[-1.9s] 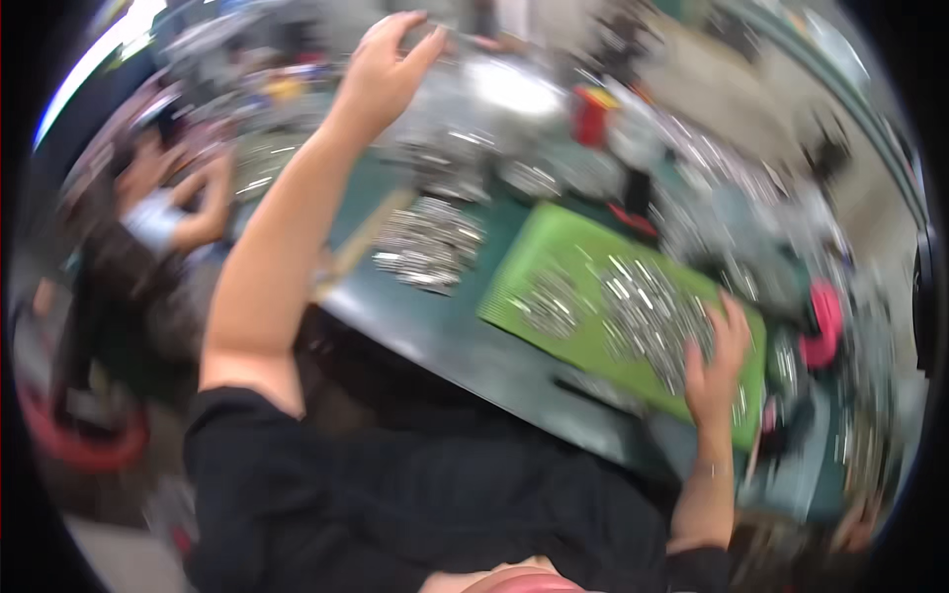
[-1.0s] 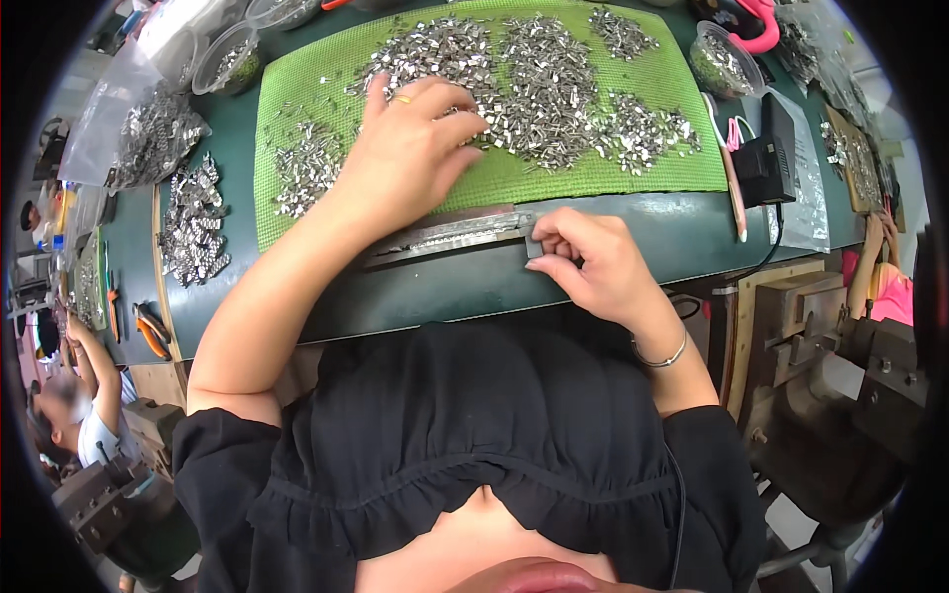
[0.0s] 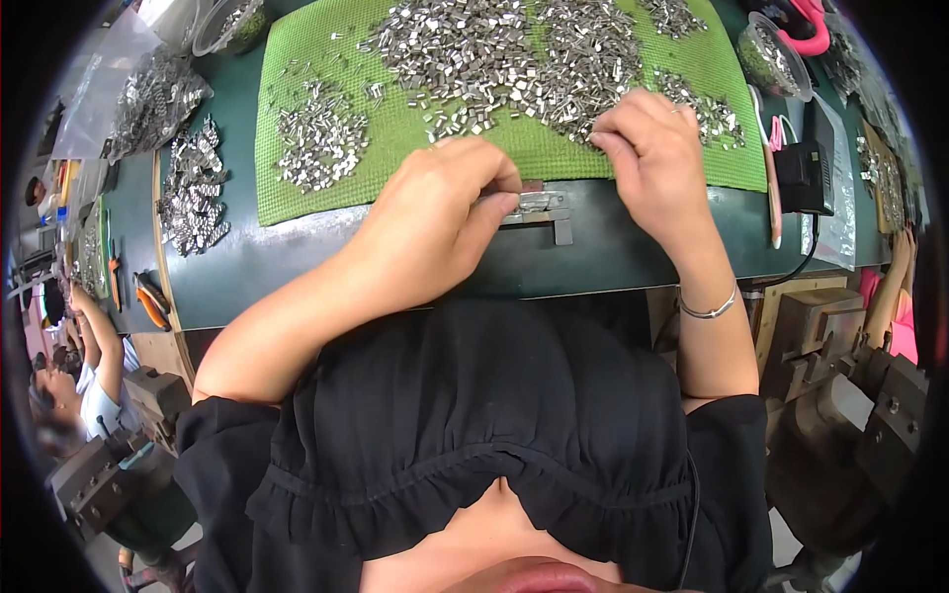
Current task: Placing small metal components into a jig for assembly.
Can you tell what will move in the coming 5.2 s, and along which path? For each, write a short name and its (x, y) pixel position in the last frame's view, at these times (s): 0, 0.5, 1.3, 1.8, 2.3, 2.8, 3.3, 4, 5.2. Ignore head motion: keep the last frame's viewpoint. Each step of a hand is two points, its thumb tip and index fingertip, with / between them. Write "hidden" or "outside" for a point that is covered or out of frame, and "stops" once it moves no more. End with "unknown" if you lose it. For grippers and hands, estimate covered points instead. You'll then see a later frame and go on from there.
left hand: (502, 196)/(501, 187) (500, 214)/(506, 204) (537, 121)/(538, 115) (464, 102)/(458, 96) (463, 184)/(464, 171) (498, 208)/(492, 207) (496, 230)/(510, 195) (416, 197)/(399, 117) (341, 46)/(340, 42)
right hand: (601, 135)/(605, 138) (631, 149)/(637, 151) (639, 155)/(642, 157) (525, 205)/(528, 202) (538, 221)/(528, 208) (540, 230)/(523, 197) (555, 242)/(547, 198) (700, 35)/(698, 28) (720, 39)/(717, 31)

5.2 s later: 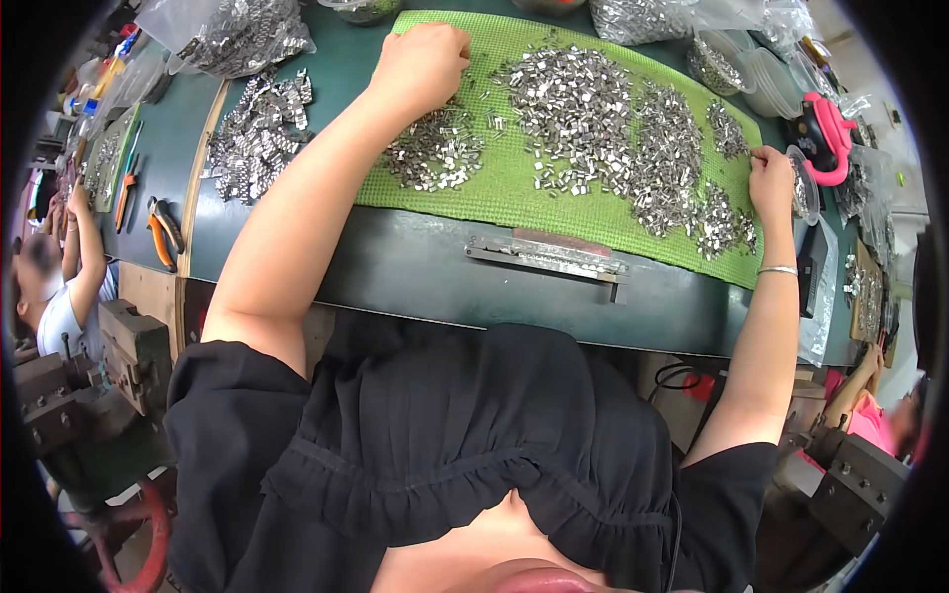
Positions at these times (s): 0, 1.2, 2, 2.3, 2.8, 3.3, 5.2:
left hand: (457, 61)/(456, 57) (523, 244)/(523, 240) (507, 268)/(526, 244) (500, 219)/(516, 165) (489, 144)/(500, 124) (491, 153)/(506, 143) (520, 246)/(519, 240)
right hand: (756, 157)/(755, 150) (639, 277)/(636, 262) (610, 267)/(610, 263) (608, 272)/(607, 267) (558, 162)/(554, 145) (535, 129)/(532, 129) (557, 300)/(569, 254)

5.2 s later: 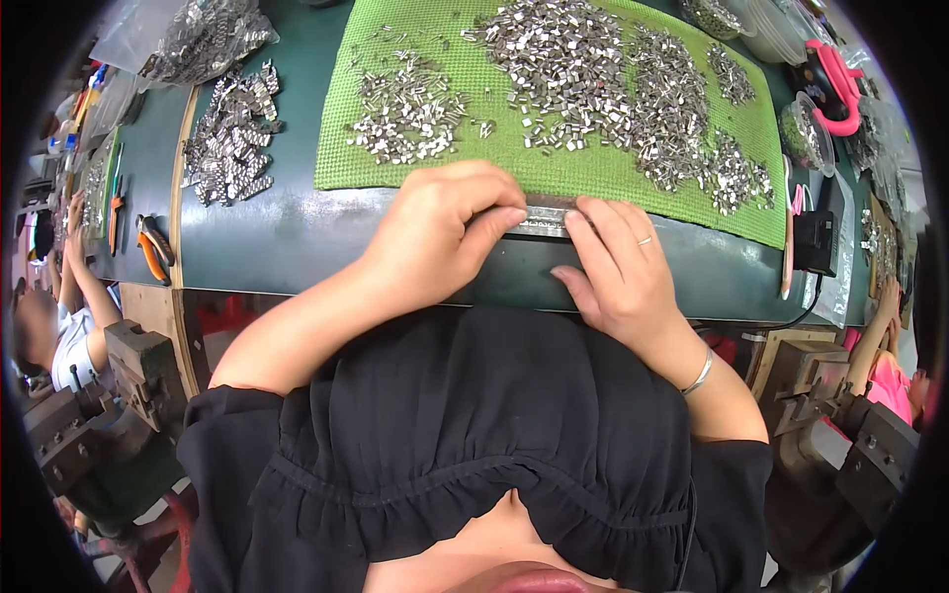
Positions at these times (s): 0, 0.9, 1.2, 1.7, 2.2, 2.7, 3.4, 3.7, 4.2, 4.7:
left hand: (515, 214)/(514, 208) (486, 141)/(490, 134) (478, 174)/(485, 166) (466, 161)/(472, 152) (524, 205)/(524, 196) (516, 235)/(527, 219) (475, 135)/(482, 124) (520, 188)/(520, 180) (526, 224)/(533, 216) (525, 224)/(531, 224)
right hand: (563, 270)/(572, 219) (529, 96)/(518, 98) (536, 90)/(524, 99) (514, 91)/(518, 91) (573, 219)/(573, 216) (562, 243)/(571, 240) (565, 247)/(572, 240) (568, 257)/(567, 226) (495, 90)/(494, 81) (605, 135)/(595, 130)

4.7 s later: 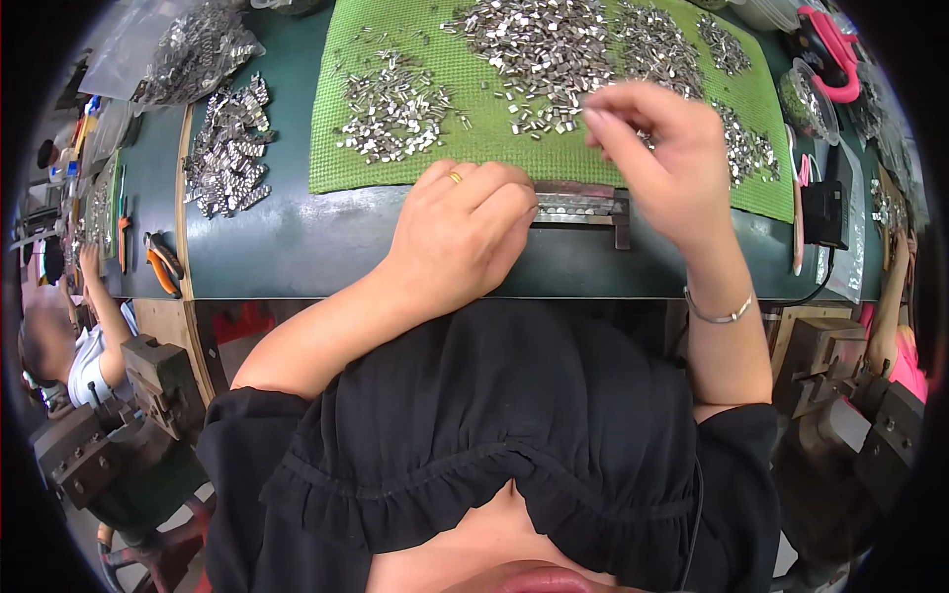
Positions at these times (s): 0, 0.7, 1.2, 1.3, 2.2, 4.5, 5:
long metal assembly jig: (555, 211) (555, 211) (555, 211) (555, 211) (718, 287) (823, 352) (831, 351)
left hand: (519, 210)/(524, 209) (502, 216)/(526, 201) (492, 248)/(511, 186) (492, 247)/(511, 184) (664, 254)/(675, 213) (810, 377)/(845, 320) (808, 379)/(846, 320)
right hand: (590, 112)/(581, 109) (598, 180)/(593, 173) (547, 208)/(550, 206) (550, 220)/(548, 207) (719, 367)/(751, 320) unknown

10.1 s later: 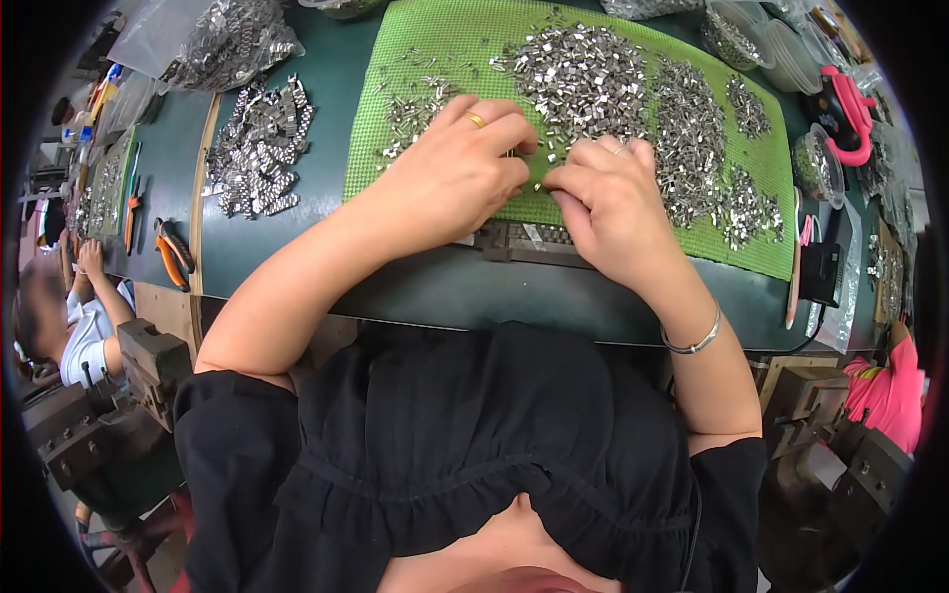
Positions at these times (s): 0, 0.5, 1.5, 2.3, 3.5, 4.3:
left hand: (503, 191)/(505, 179) (482, 190)/(496, 178) (492, 193)/(491, 182) (529, 256)/(539, 240) (485, 185)/(485, 179) (517, 241)/(534, 222)
right hand: (561, 193)/(556, 189) (558, 186)/(548, 193) (588, 246)/(589, 240) (574, 249)/(578, 233) (540, 181)/(539, 188) (574, 246)/(577, 243)

